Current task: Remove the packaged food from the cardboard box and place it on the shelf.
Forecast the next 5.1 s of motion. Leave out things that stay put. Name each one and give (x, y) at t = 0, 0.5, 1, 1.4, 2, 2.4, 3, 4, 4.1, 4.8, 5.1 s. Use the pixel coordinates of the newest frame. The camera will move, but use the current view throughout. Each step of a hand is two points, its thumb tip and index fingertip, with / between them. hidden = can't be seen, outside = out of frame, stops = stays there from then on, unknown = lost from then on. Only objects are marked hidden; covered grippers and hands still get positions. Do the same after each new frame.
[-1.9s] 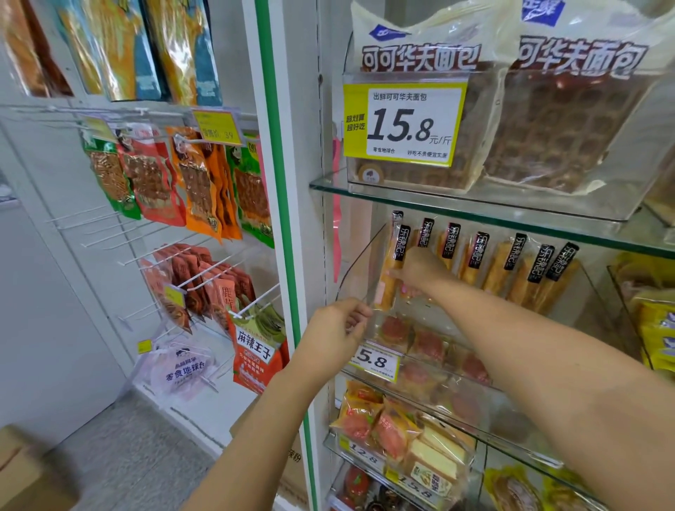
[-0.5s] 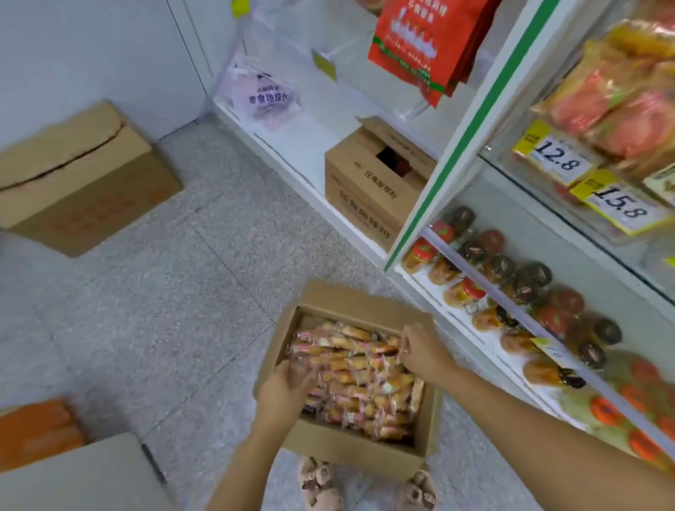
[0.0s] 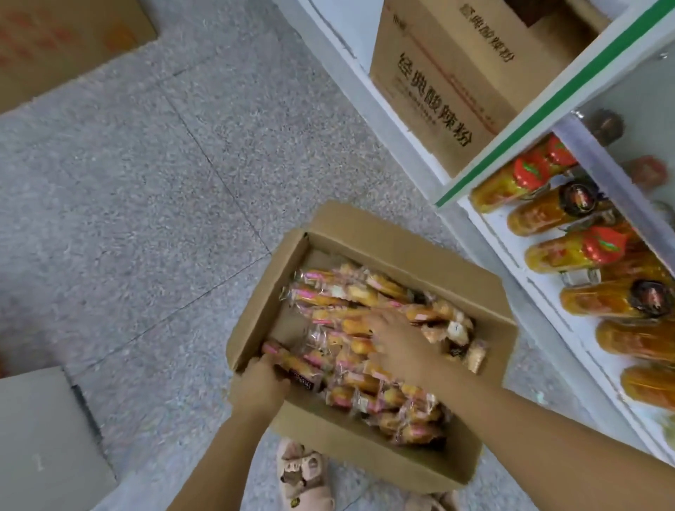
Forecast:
wrapped bread stick: (292, 363) (307, 371) (305, 375) (315, 376) (358, 350) hidden hidden hidden hidden hidden hidden
wrapped bread stick: hidden (323, 335) (319, 328) (316, 355) (524, 246) hidden hidden hidden hidden hidden hidden
left hand: (286, 382)/(284, 367) (282, 356)/(289, 347) (285, 359)/(292, 348) (279, 359)/(290, 349) (402, 311)/(417, 309) unknown
right hand: (367, 352)/(361, 315) (326, 331)/(324, 300) (331, 334)/(315, 317) (345, 345)/(327, 328) (508, 311)/(539, 225) unknown

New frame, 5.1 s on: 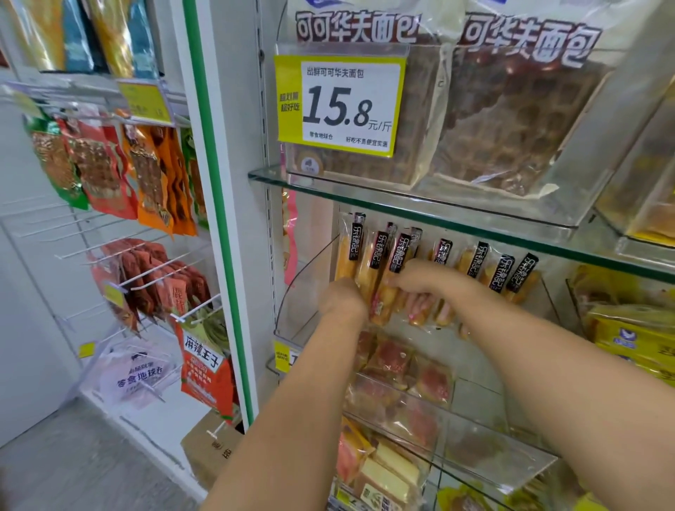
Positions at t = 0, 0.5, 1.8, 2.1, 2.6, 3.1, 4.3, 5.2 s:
left hand: (345, 302)/(346, 295) (349, 293)/(340, 283) outside outside outside outside outside outside/(300, 483)
right hand: (383, 281)/(404, 292) (399, 276)/(414, 278) outside outside outside outside outside (259, 458)/outside

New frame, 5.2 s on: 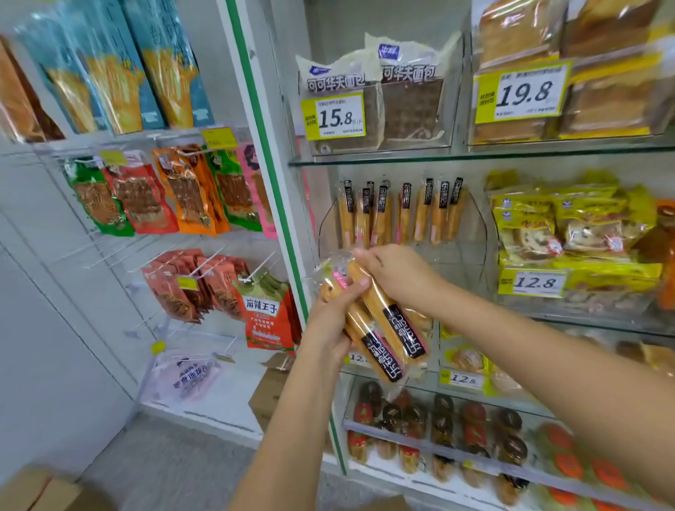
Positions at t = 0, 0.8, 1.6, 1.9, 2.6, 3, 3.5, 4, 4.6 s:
wrapped bread stick: (364, 337) (358, 252) (397, 217) (407, 216) (399, 226) (398, 225) stops
wrapped bread stick: (388, 316) (425, 212) (414, 237) (422, 234) (417, 225) (418, 226) (418, 223) (417, 217) (417, 217)
left hand: (374, 284)/(364, 276) (320, 228)/(338, 234) (406, 227)/(389, 226) (407, 235)/(395, 227) (386, 237)/(386, 235) (386, 241)/(387, 242) (388, 232)/(385, 235) (346, 320)/(344, 332) outside
right hand: (352, 246)/(370, 280) (435, 201)/(444, 198) (415, 198)/(419, 200) (416, 200)/(425, 195) (408, 222)/(418, 232) (413, 229)/(421, 236) (416, 226)/(431, 233) (355, 303)/(382, 317) outside

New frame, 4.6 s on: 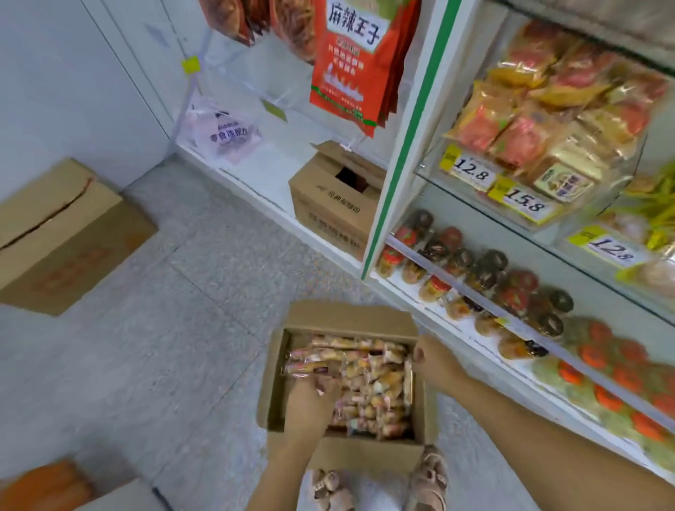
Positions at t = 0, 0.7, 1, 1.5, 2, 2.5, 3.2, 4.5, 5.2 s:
wrapped bread stick: hidden (365, 359) (373, 357) (387, 364) (393, 359) (476, 330) (587, 210) outside outside
wrapped bread stick: hidden (373, 344) (377, 345) (404, 354) (436, 335) (527, 313) outside outside outside
left hand: (335, 378)/(327, 394) (373, 372)/(359, 361) (377, 361)/(367, 351) (383, 369)/(378, 372) (398, 382)/(398, 378) (515, 353)/(497, 357) outside/(627, 274) outside outside
right hand: (417, 361)/(421, 362) (400, 362)/(381, 344) (391, 358)/(383, 351) (405, 356)/(402, 347) (458, 336)/(453, 333) (569, 339)/(550, 326) (667, 356)/(658, 296) outside outside

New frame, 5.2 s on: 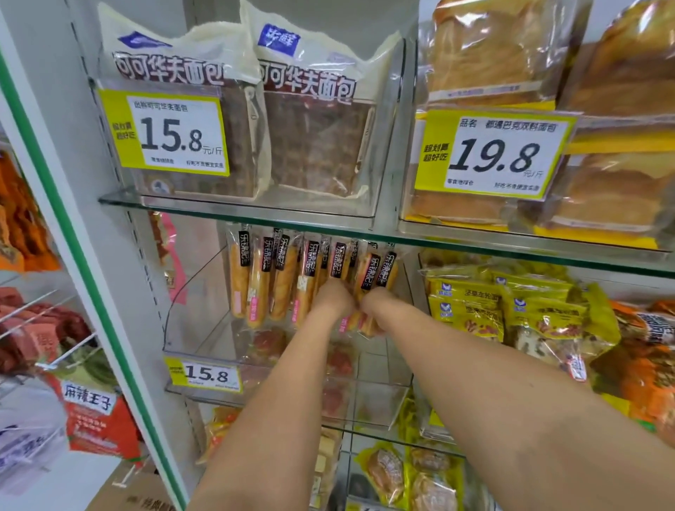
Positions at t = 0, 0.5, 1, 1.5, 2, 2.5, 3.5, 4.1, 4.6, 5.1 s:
wrapped bread stick: (337, 279) (336, 278) (335, 276) (336, 274) (349, 288) stops
wrapped bread stick: (366, 290) (362, 288) (360, 291) (361, 290) (380, 285) stops
left hand: (346, 306)/(351, 298) (340, 306)/(336, 300) (330, 315)/(334, 306) (352, 298)/(344, 311) (301, 334)/(295, 331) outside outside outside outside outside
right hand: (363, 306)/(360, 314) (377, 278)/(381, 278) (369, 284)/(372, 285) (387, 263)/(384, 268) (321, 311)/(339, 318) outside outside outside outside outside

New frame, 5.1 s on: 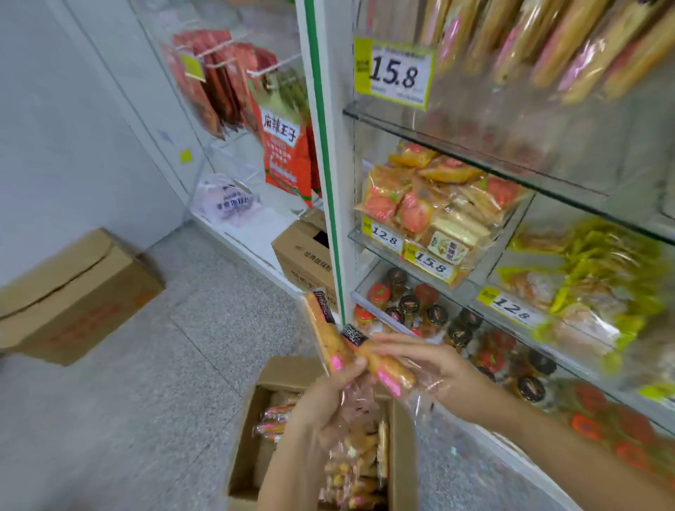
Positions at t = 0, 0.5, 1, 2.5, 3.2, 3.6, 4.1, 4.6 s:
wrapped bread stick: (328, 337) (306, 245) (363, 47) outside outside outside outside outside
wrapped bread stick: (380, 363) (356, 330) (478, 44) (466, 1) outside (462, 3) (465, 2) outside
left hand: (371, 366)/(380, 366) (360, 326)/(357, 306) outside/(391, 126) (413, 33)/(406, 30) (411, 19)/(416, 21) (441, 40)/(433, 41) (445, 33)/(427, 42) outside
right hand: (388, 377)/(368, 347) (335, 335)/(368, 290) (474, 13)/(467, 19) outside (464, 7)/(469, 36) (482, 5)/outside outside/(495, 14) outside

